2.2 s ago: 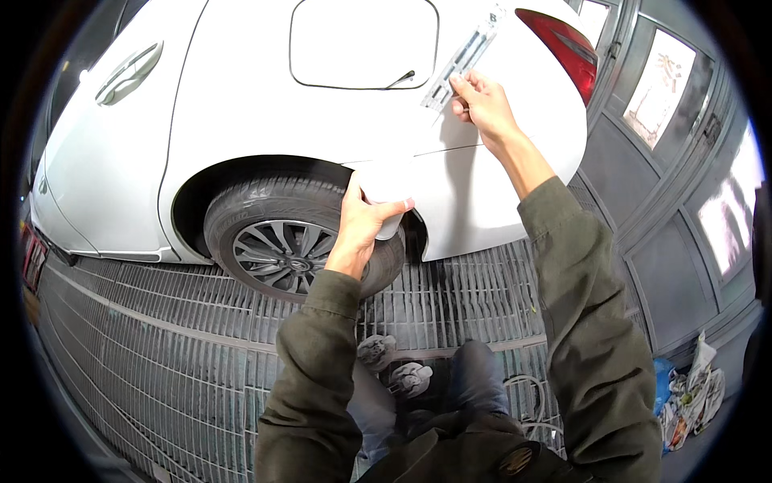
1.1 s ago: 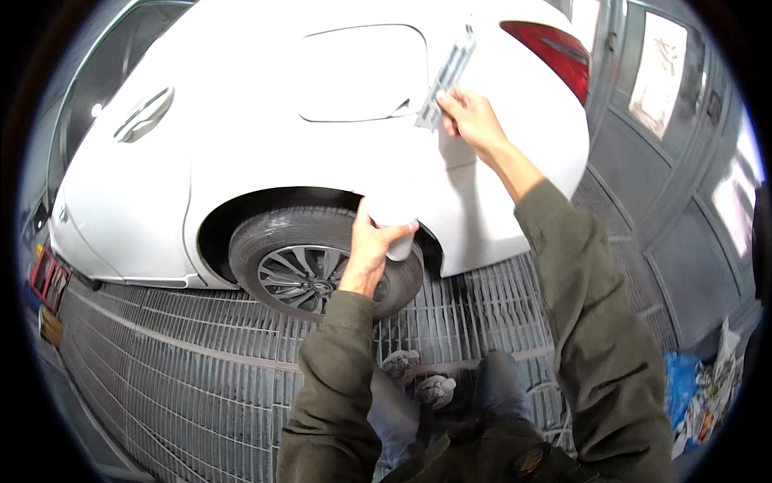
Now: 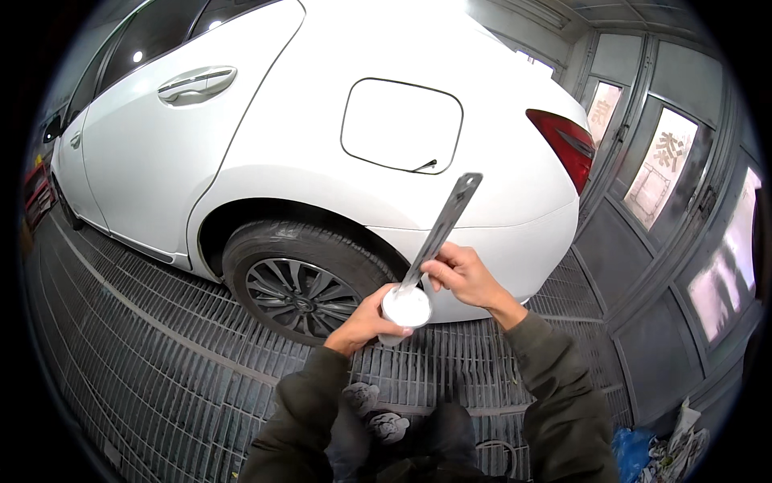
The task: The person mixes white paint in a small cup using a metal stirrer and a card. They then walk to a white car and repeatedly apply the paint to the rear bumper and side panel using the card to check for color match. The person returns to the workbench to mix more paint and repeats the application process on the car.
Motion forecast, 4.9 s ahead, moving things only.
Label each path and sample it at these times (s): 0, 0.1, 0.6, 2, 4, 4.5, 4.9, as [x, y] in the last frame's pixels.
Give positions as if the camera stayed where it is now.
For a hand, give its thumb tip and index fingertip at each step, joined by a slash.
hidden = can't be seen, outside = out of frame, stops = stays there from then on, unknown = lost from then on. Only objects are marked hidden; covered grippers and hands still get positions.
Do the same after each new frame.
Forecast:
small cup of white paint: [405, 312] [407, 323] [399, 328] [584, 290] [613, 144] [556, 112] [527, 103]
slotted metal stirrer: [440, 233] [412, 250] [436, 262] [631, 226] [590, 126] [535, 87] [510, 84]
left hand: [409, 332]/[411, 291] [404, 349]/[421, 304] [411, 350]/[402, 306] [608, 326]/[581, 271] [629, 151]/[605, 142] [568, 119]/[547, 110] [535, 106]/[518, 100]
right hand: [424, 266]/[418, 266] [411, 290]/[407, 287] [427, 301]/[430, 300] [635, 233]/[628, 231] [662, 342]/[668, 347] [608, 218]/[611, 223] [559, 160]/[553, 157]

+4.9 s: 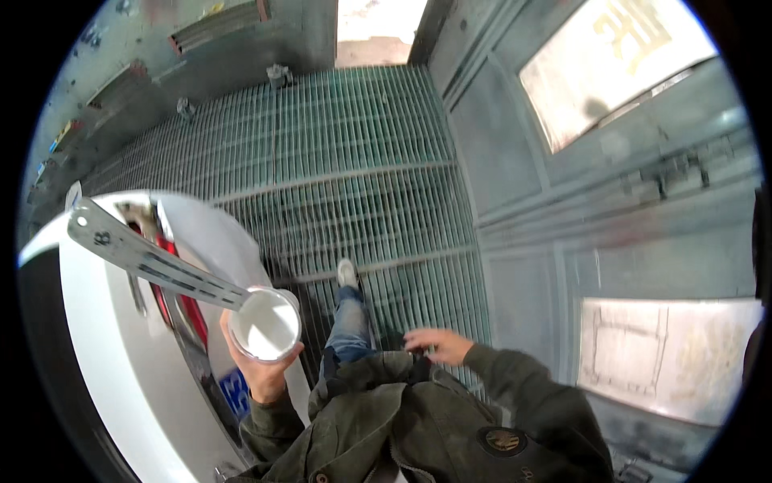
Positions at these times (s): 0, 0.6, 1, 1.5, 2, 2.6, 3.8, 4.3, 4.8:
small cup of white paint: [265, 325] [350, 1] outside outside outside outside outside outside outside
slotted metal stirrer: [163, 268] outside outside outside outside outside outside outside outside
left hand: [300, 345]/[236, 295] [369, 9]/outside outside outside outside outside outside outside outside
right hand: [430, 349]/[416, 341] [465, 169]/[465, 171] [459, 64]/[459, 67] [463, 73]/[456, 78] [435, 56]/[431, 58] [384, 20]/[385, 24] outside outside outside

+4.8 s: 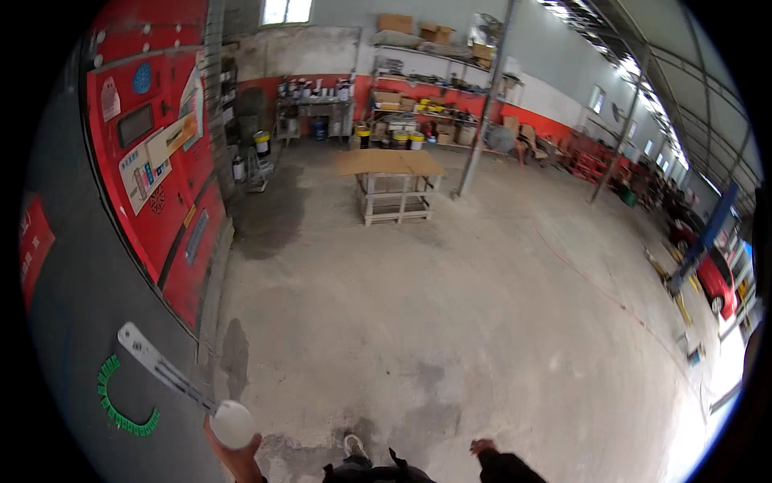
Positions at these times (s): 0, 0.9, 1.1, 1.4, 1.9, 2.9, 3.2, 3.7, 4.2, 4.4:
small cup of white paint: [233, 425] [234, 180] [243, 159] [250, 136] [261, 120] [280, 103] stops
slotted metal stirrer: [166, 372] [215, 159] [229, 143] [241, 122] [252, 110] [275, 96] stops
left hand: [254, 440]/[210, 412] [245, 185]/[226, 176] [250, 162]/[237, 157] [255, 139]/[244, 133] [267, 122]/[256, 119] [283, 104]/[276, 103] [284, 102]/[277, 101] stops
right hand: [474, 437]/[466, 442] [334, 234]/[332, 237] [324, 249]/[329, 254] [312, 240]/[313, 246] [310, 170]/[310, 173] [317, 151]/[318, 154] [323, 117]/[324, 119] [335, 93]/[336, 94] [348, 98]/[351, 97] [348, 98]/[349, 97]

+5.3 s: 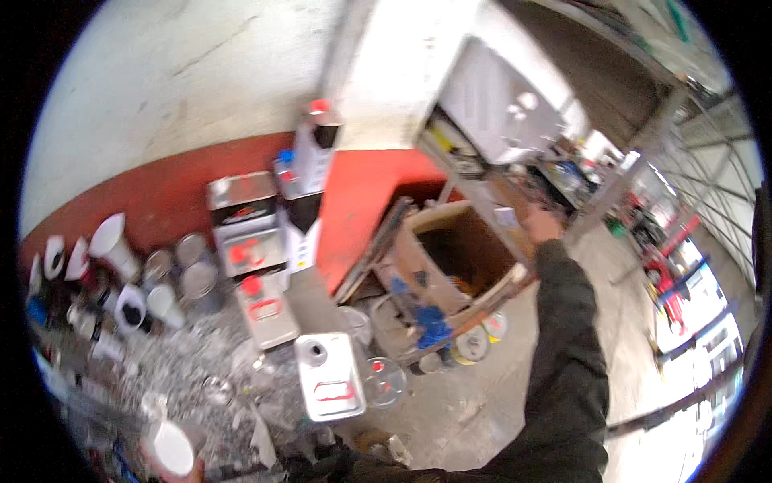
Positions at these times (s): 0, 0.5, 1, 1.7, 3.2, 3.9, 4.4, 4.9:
small cup of white paint: [174, 447] [162, 441] [158, 419] [153, 430] [266, 385] [260, 378] stops
slotted metal stirrer: [96, 408] [87, 387] [106, 353] [96, 367] [273, 339] [259, 327] stops
ace of spades playing card: [531, 211] [417, 284] [366, 453] [328, 425] [353, 479] [334, 473] [280, 431] [248, 420]
left hand: [189, 455]/[141, 433] [196, 457]/[145, 428] [187, 445]/[155, 401] [182, 456]/[149, 413] [280, 410]/[273, 369] [274, 399]/[263, 365] [250, 401]/[238, 374] [251, 428]/[257, 429]
right hand: [529, 219]/[535, 214] [482, 235]/[477, 236] [390, 440]/[385, 434] [345, 403]/[339, 402] [368, 470]/[365, 467] [350, 465]/[346, 461] [306, 426]/[307, 420] [261, 422]/[263, 418]

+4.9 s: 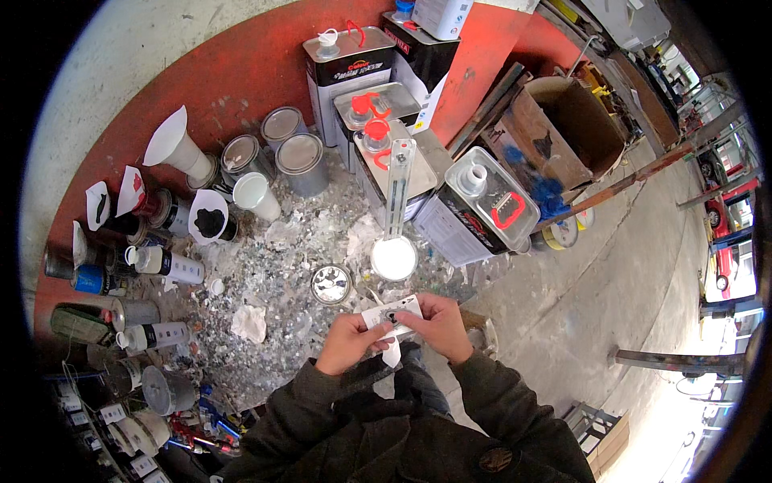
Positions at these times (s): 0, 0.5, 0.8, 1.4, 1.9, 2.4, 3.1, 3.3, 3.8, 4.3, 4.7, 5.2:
slotted metal stirrer: [398, 193] [398, 193] [398, 193] [398, 193] [401, 192] [408, 192] [487, 202] [496, 205] [496, 206] [479, 203] [484, 196] [428, 200]
ace of spades playing card: [392, 316] [377, 329] [383, 322] [380, 317] [352, 301] [352, 295] [354, 256] [359, 255] [363, 254] [373, 255] [367, 258] [355, 262]
left hand: [387, 325]/[391, 325] [366, 330]/[369, 330] [383, 333]/[382, 330] [367, 332]/[374, 329] [337, 307]/[339, 302] [332, 296]/[337, 290] [334, 266]/[336, 262] [337, 262]/[338, 259] [344, 259]/[342, 255] [353, 258]/[355, 255] [348, 261]/[353, 258] [334, 266]/[339, 261]
right hand: [402, 315]/[402, 309] [453, 287]/[443, 289] [401, 325]/[399, 323] [402, 316]/[396, 320] [413, 237]/[419, 226] [403, 229]/[415, 225] [462, 227]/[470, 225] [473, 227]/[482, 228] [473, 228]/[481, 229] [453, 227]/[462, 224] [460, 223]/[468, 223] [419, 229]/[431, 232]

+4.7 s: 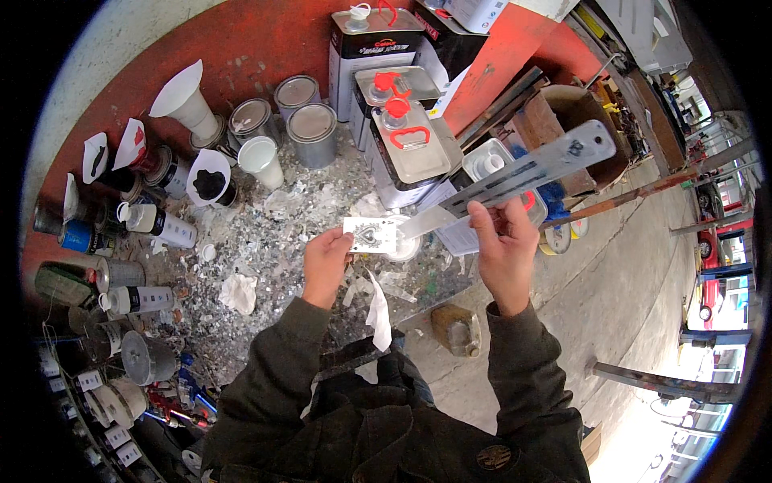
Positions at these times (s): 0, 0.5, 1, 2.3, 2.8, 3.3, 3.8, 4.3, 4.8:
slotted metal stirrer: [504, 182] [443, 182] [503, 180] [449, 178] [417, 183] [414, 174] [441, 171] stops
ace of spades playing card: [369, 235] [357, 238] [366, 234] [359, 233] [349, 237] [341, 240] [346, 230] [352, 227] [361, 226]
left hand: [350, 236]/[354, 234] [335, 240]/[340, 236] [345, 237]/[346, 235] [338, 237]/[344, 233] [323, 240]/[334, 234] [314, 244]/[323, 239] [319, 235]/[321, 236] [328, 237]/[330, 237] [337, 244]/[343, 237]
right hand: [474, 208]/[481, 209] [428, 211]/[440, 215] [472, 208]/[481, 211] [434, 212]/[447, 216] [416, 212]/[424, 215] [415, 208]/[419, 204] [562, 223]/[558, 214] [657, 135]/[662, 137] [653, 144]/[654, 143]

